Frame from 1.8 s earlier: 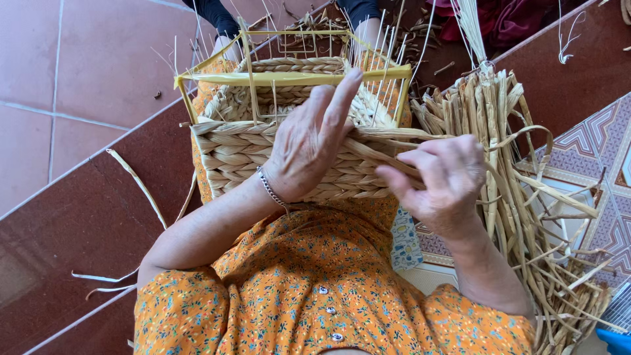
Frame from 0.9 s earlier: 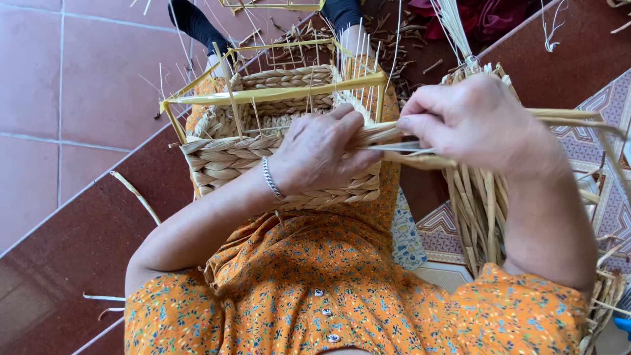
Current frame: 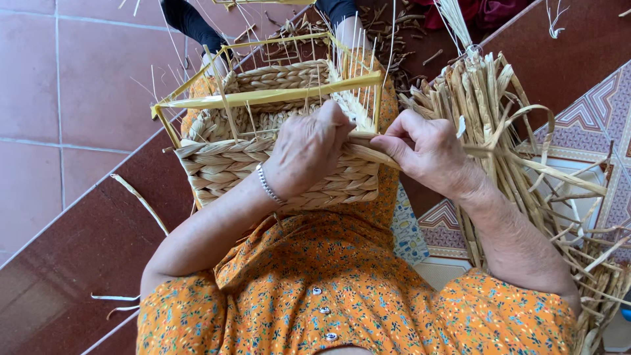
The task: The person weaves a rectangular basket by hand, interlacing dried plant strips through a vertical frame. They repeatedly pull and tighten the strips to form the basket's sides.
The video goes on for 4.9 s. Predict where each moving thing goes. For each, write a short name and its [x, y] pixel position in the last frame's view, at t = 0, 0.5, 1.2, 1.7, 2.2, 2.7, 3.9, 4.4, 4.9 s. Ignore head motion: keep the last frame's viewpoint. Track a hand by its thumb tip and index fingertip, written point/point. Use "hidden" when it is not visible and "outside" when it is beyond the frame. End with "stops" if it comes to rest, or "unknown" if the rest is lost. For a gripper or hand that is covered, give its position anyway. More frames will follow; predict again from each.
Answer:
rectangular woven basket with yellow frame: [276, 134] [269, 130] [268, 139] [265, 142] [270, 130] [277, 131] [273, 127] [274, 126] [261, 132]
bunch of dried weaving strips: [409, 150] [409, 143] [407, 87] [368, 99] [386, 100] [384, 107] [422, 120] [421, 120] [395, 106]
left hand: [352, 125]/[336, 122] [353, 129]/[362, 105] [349, 126]/[343, 118] [365, 145]/[353, 126] [327, 170]/[330, 150] [182, 135]/[171, 114] [349, 142]/[353, 124] [357, 118]/[347, 126] [348, 104]/[329, 116]
right hand: [374, 142]/[391, 136] [390, 166]/[395, 139] [423, 72]/[409, 55] [369, 114]/[357, 97] [395, 111]/[395, 92] [395, 103]/[388, 106] [519, 113]/[481, 108] [404, 117]/[414, 107] [417, 99]/[402, 108]

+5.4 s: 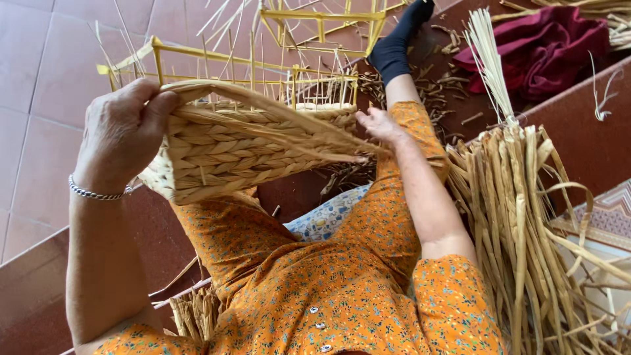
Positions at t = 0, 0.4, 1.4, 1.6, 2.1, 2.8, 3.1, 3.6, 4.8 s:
rectangular woven basket with yellow frame: [242, 128] [262, 123] [266, 131] [257, 132] [259, 131] [255, 127] [260, 125] [253, 122] [254, 122]
bunch of dried weaving strips: [271, 118] [241, 133] [247, 144] [238, 143] [235, 131] [247, 146] [254, 144] [254, 150] [252, 166]
left hand: [174, 94]/[165, 100] [137, 121]/[141, 122] [208, 157]/[199, 147] [213, 154]/[204, 151] [211, 159]/[197, 135] [209, 159]/[193, 151] [209, 159]/[200, 159] [204, 148]/[187, 134] [205, 165]/[199, 165]
right hand: [355, 115]/[363, 111] [381, 101]/[382, 97] [236, 141]/[226, 130] [223, 150]/[218, 134] [223, 124]/[236, 122] [212, 148]/[222, 140] [217, 148]/[227, 142] [221, 169]/[226, 158] [215, 149]/[224, 143]

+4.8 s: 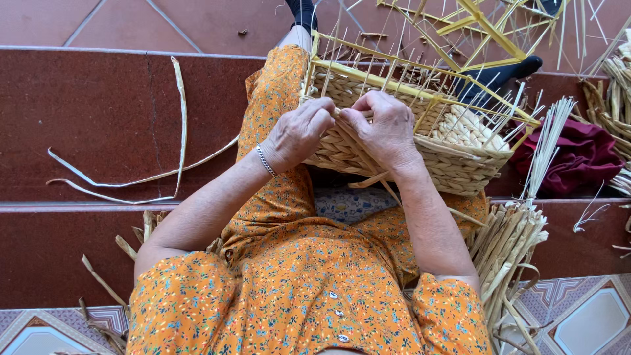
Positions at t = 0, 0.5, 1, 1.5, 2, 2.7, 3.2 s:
bunch of dried weaving strips: [375, 153] [382, 155] [402, 149] [418, 143] [410, 134] [407, 158] [419, 153]
left hand: [328, 120]/[327, 118] [344, 96]/[344, 62] [347, 101]/[354, 94] [349, 131]/[359, 116] [362, 118]/[371, 105] [364, 100]/[362, 84] [368, 112]/[377, 105]
right hand: [345, 111]/[357, 111] [370, 127]/[378, 129] [456, 152]/[478, 143] [384, 118]/[383, 111] [393, 109]/[394, 111] [380, 135]/[394, 136] [389, 151]/[393, 143]

